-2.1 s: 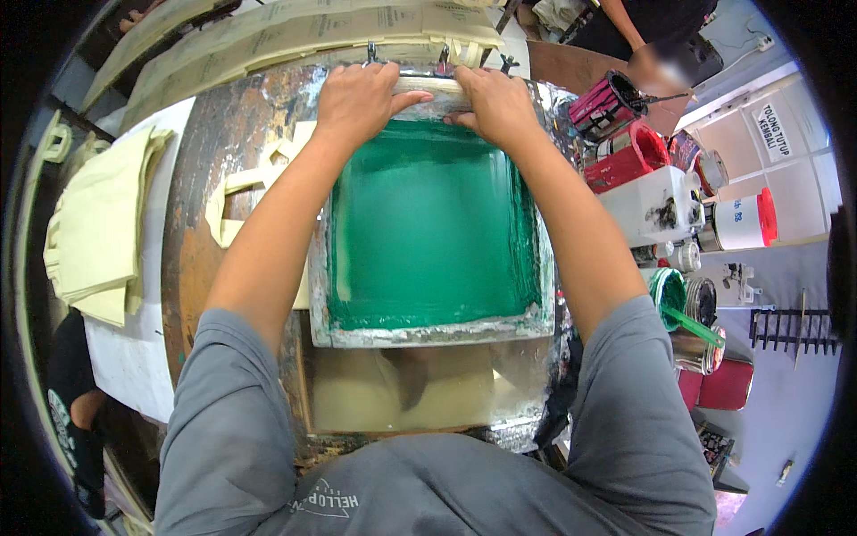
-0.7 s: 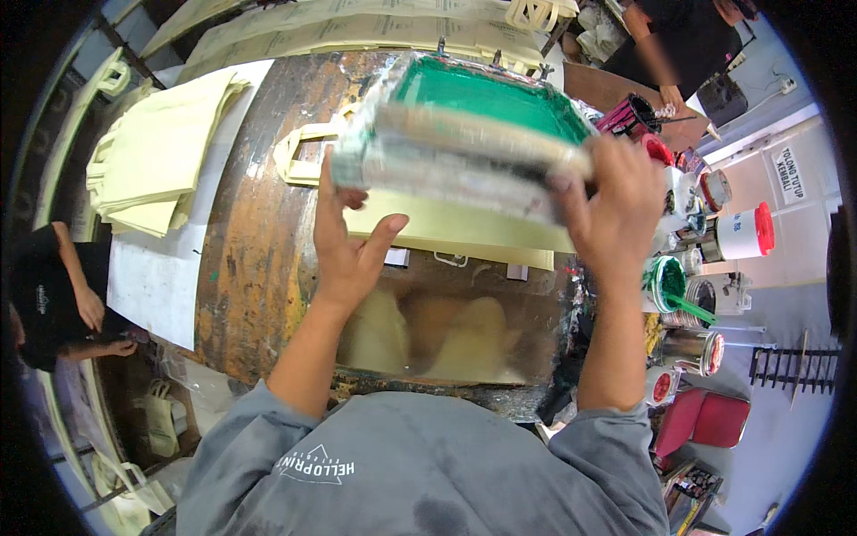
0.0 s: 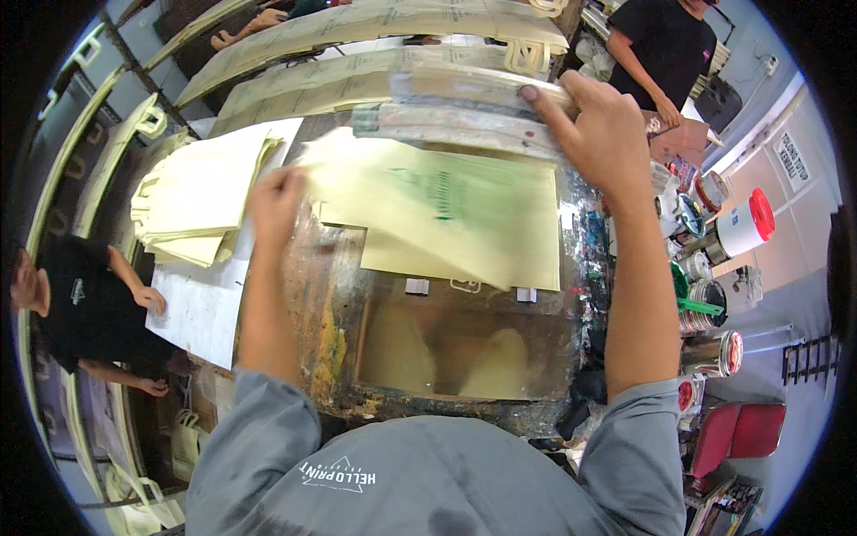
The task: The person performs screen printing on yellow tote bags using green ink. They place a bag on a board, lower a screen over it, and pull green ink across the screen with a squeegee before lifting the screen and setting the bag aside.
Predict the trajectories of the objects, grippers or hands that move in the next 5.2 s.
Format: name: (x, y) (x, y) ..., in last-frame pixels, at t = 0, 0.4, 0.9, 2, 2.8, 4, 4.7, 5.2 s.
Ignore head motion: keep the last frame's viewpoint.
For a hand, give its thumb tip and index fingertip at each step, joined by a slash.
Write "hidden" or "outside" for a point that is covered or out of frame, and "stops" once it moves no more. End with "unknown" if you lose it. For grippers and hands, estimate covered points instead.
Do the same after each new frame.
screen printing frame with green mesh: (462, 121) (474, 104) (482, 115) (484, 214) (482, 212) (488, 216) (462, 116) (456, 124)
wooden squeegee: (482, 87) (484, 67) hidden (478, 277) (477, 140) (473, 283) (470, 83) (478, 92)
yellow tote bag: (428, 208) (243, 218) (286, 267) hidden hidden hidden hidden hidden
yellow tote bag: (455, 248) (455, 248) (480, 224) (368, 205) (368, 205) (368, 205) (465, 216) (318, 233)
left hand: (296, 176)/(293, 172) (197, 223)/(175, 219) (515, 341)/(509, 287) (427, 316)/(385, 258) (444, 182)/(417, 134) (415, 303)/(382, 259) (393, 258)/(368, 235) (218, 239)/(219, 232)
right hand: (524, 92)/(572, 107) (524, 71)/(575, 103) (514, 63)/(562, 102) (507, 286)/(520, 267) (502, 158)/(509, 131) (486, 295)/(508, 277) (525, 92)/(576, 105) (533, 99)/(573, 105)

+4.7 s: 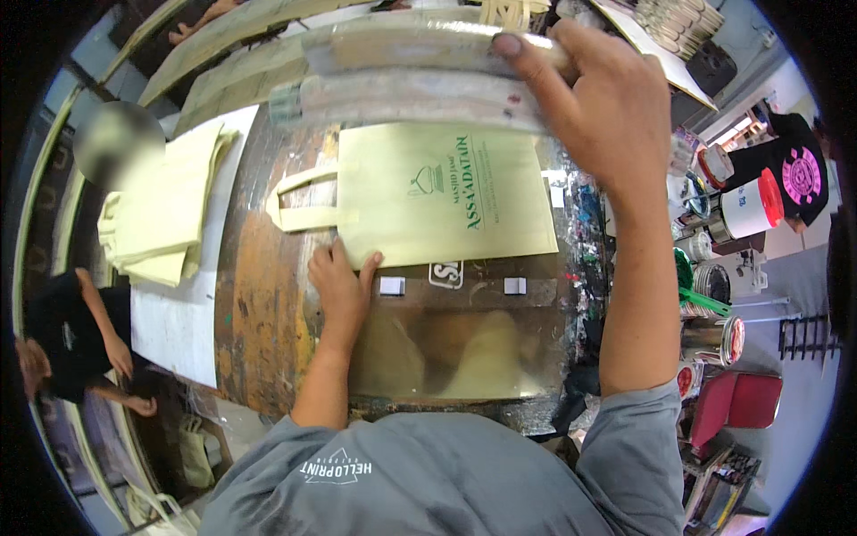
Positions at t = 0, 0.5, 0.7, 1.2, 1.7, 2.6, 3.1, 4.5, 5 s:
screen printing frame with green mesh: (415, 96) (416, 105) (418, 99) (428, 90) (432, 95) (424, 102) (454, 105) (482, 108) (462, 98)
wooden squeegee: (428, 48) (440, 59) (448, 53) (454, 42) (459, 36) (450, 56) (463, 57) hidden hidden
yellow tote bag: (442, 196) (281, 234) (205, 285) (182, 316) (182, 316) (182, 316) hidden hidden hidden
bunch of yellow tote bags: hidden hidden hidden (158, 197) (161, 201) (159, 167) (400, 197) (444, 211) (443, 206)
yellow tote bag: hidden hidden hidden hidden hidden hidden (401, 190) (446, 207) (443, 204)
left hand: (365, 251)/(335, 229) (176, 262)/(178, 252) (124, 332)/(123, 328) (221, 184)/(196, 180) (212, 192)/(197, 194) (170, 144)/(171, 143) (496, 203)/(494, 201) (451, 172)/(442, 130) (368, 279)/(379, 255)
right hand: (504, 56)/(573, 71) (516, 65)/(568, 71) (521, 55)/(569, 59) (530, 47)/(580, 63) (525, 42)/(576, 54) (511, 63)/(569, 76) (489, 51)/(559, 69) (456, 6)/(536, 46) (489, 7)/(543, 60)

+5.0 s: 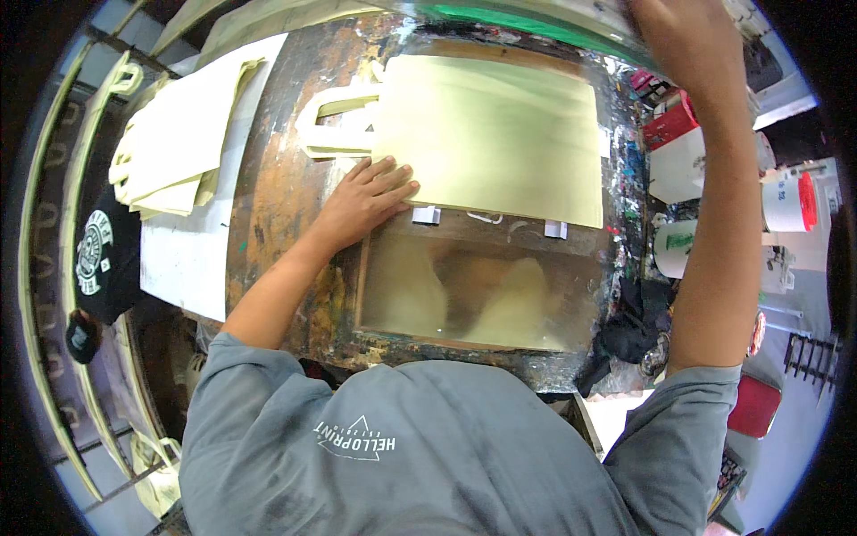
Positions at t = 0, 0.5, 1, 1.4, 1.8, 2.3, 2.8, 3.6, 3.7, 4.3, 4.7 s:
screen printing frame with green mesh: (529, 19) (501, 79) (506, 123) (504, 130) (508, 135) (508, 135) (508, 135) (511, 121) (517, 99) (497, 7) (536, 15)
wooden squeegee: hidden (519, 43) (505, 193) (506, 88) (503, 42) (509, 63) (512, 110) (500, 199) (511, 170) outside outside
bunch of yellow tote bags: (485, 141) (357, 117) stops
yellow tote bag: (485, 138) (359, 115) (359, 115) (359, 115) (359, 115) (359, 115) (359, 115) (359, 115) (359, 115) (492, 130) (246, 118)
left hand: (398, 209)/(412, 184) (417, 137)/(389, 77) (439, 245)/(386, 177) (439, 255)/(385, 183) (501, 81)/(464, 21) (513, 68)/(468, 51) (513, 120)/(465, 101) (422, 235)/(383, 183) (421, 207)/(369, 152) (380, 130)/(369, 133) (163, 128)/(134, 142)
right hand: outside (564, 80)/(610, 62) (551, 224)/(561, 195) (541, 111)/(550, 90) (541, 64)/(542, 35) (540, 88)/(544, 60) (543, 136)/(548, 107) (516, 228)/(557, 204) (534, 197)/(585, 173) outside/(653, 31) outside/(640, 28)

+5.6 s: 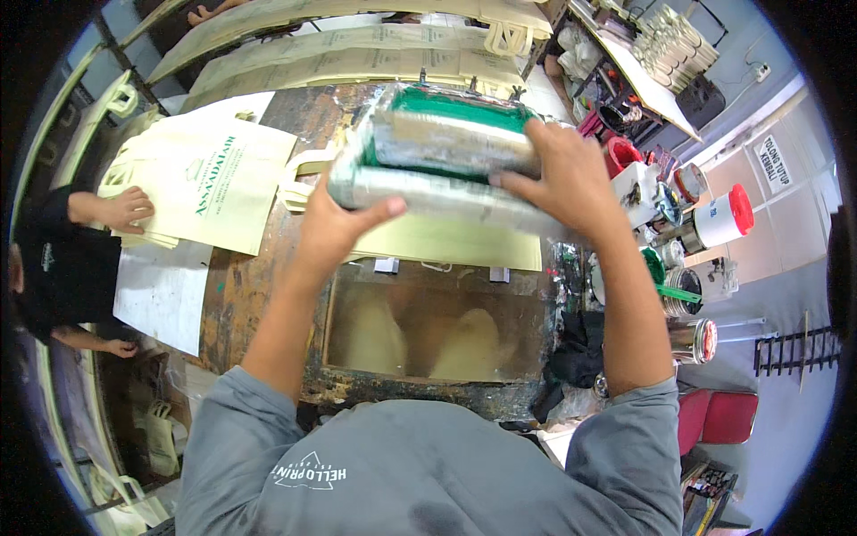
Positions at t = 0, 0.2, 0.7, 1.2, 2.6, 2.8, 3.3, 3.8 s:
screen printing frame with green mesh: (449, 154) (455, 183) (454, 191) (458, 189) (458, 189) (457, 190) (448, 126) (454, 113)
wooden squeegee: (462, 142) (460, 189) (455, 199) (457, 116) (446, 265) (445, 259) (483, 82) (485, 77)
yellow tote bag: (442, 239) (442, 239) (442, 239) (442, 239) (442, 239) (442, 239) (447, 206) (398, 187)
left hand: (394, 207)/(361, 164) (399, 277)/(356, 222) (396, 297)/(351, 240) (417, 204)/(382, 136) (388, 286)/(359, 231) (362, 289)/(347, 249) (362, 227)/(332, 217) (262, 156)/(255, 155)
right hand: (502, 170)/(537, 148) (497, 224)/(515, 189) (489, 214)/(497, 198) (489, 138)/(495, 111) (473, 285)/(486, 258) (470, 287)/(489, 259) (506, 87)/(556, 104) (500, 81)/(547, 81)

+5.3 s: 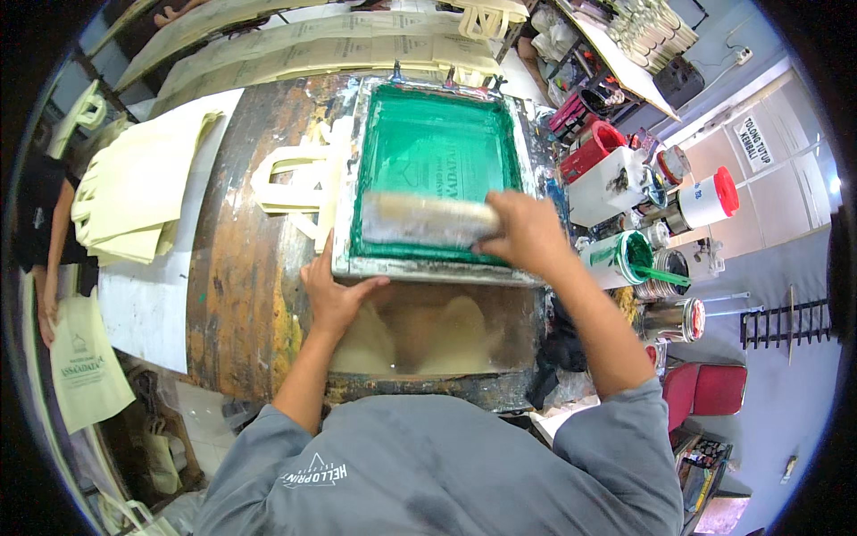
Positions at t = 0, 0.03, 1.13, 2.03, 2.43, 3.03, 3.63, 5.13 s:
screen printing frame with green mesh: (439, 177) (436, 178) (441, 183) (441, 183) (441, 183) (441, 177) (434, 111) (451, 71)
wooden squeegee: (442, 218) (440, 233) (430, 94) (439, 126) (437, 202) (433, 252) (463, 73) hidden
yellow tote bag: (308, 185) (308, 185) (308, 185) (308, 185) (308, 185) (308, 185) (420, 197) (75, 260)
left hand: (384, 281)/(330, 230) (384, 284)/(331, 231) (430, 116)/(401, 69) (431, 128)/(389, 118) (421, 211)/(381, 196) (368, 292)/(332, 245) (358, 227)/(312, 202) (495, 306)/(478, 241)
right hand: (479, 248)/(494, 214) (477, 256)/(490, 222) (466, 116)/(469, 87) (465, 144)/(478, 118) (466, 219)/(480, 194) (452, 276)/(479, 252) (512, 96)/(554, 100) (520, 11)/(551, 44)

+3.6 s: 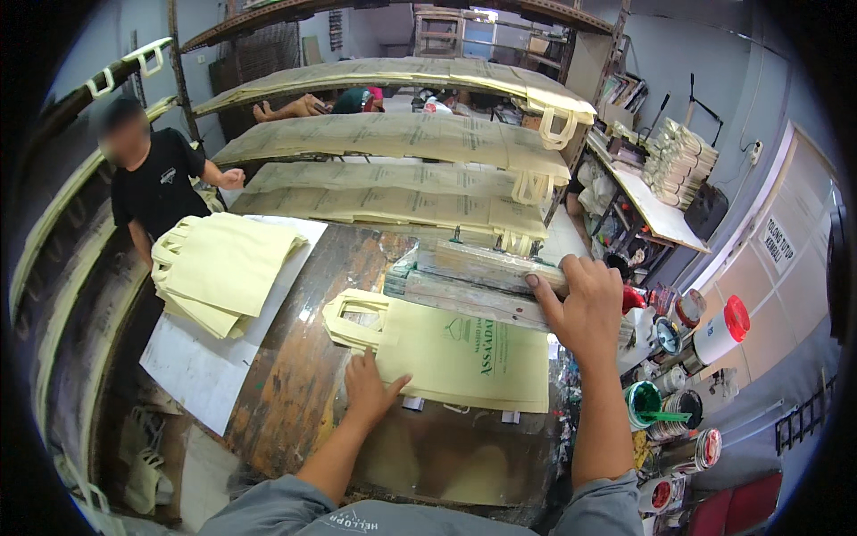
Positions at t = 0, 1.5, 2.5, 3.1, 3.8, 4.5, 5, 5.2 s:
screen printing frame with green mesh: (475, 295) (491, 261) (482, 341) (478, 344) (479, 340) stops
wooden squeegee: (498, 265) hidden (481, 364) (479, 306) (491, 268) (480, 348) (466, 397) (464, 397)
yellow tote bag: (462, 355) (151, 294) (151, 294) (151, 294) (151, 294) hidden hidden hidden
yellow tote bag: hidden (458, 348) (372, 324) stops
left hand: (407, 371)/(373, 343) (514, 450)/(507, 396) (424, 419)/(386, 370) (418, 431)/(382, 377) (492, 276)/(463, 255) (478, 358)/(443, 339) (419, 419)/(396, 369) (402, 421)/(386, 374)
right hand: (532, 284)/(565, 284) (538, 217)/(566, 235) (518, 394)/(527, 367) (514, 326)/(516, 305) (514, 289)/(518, 265) (510, 370)/(515, 348) (500, 412)/(497, 387) (496, 417)/(499, 389)

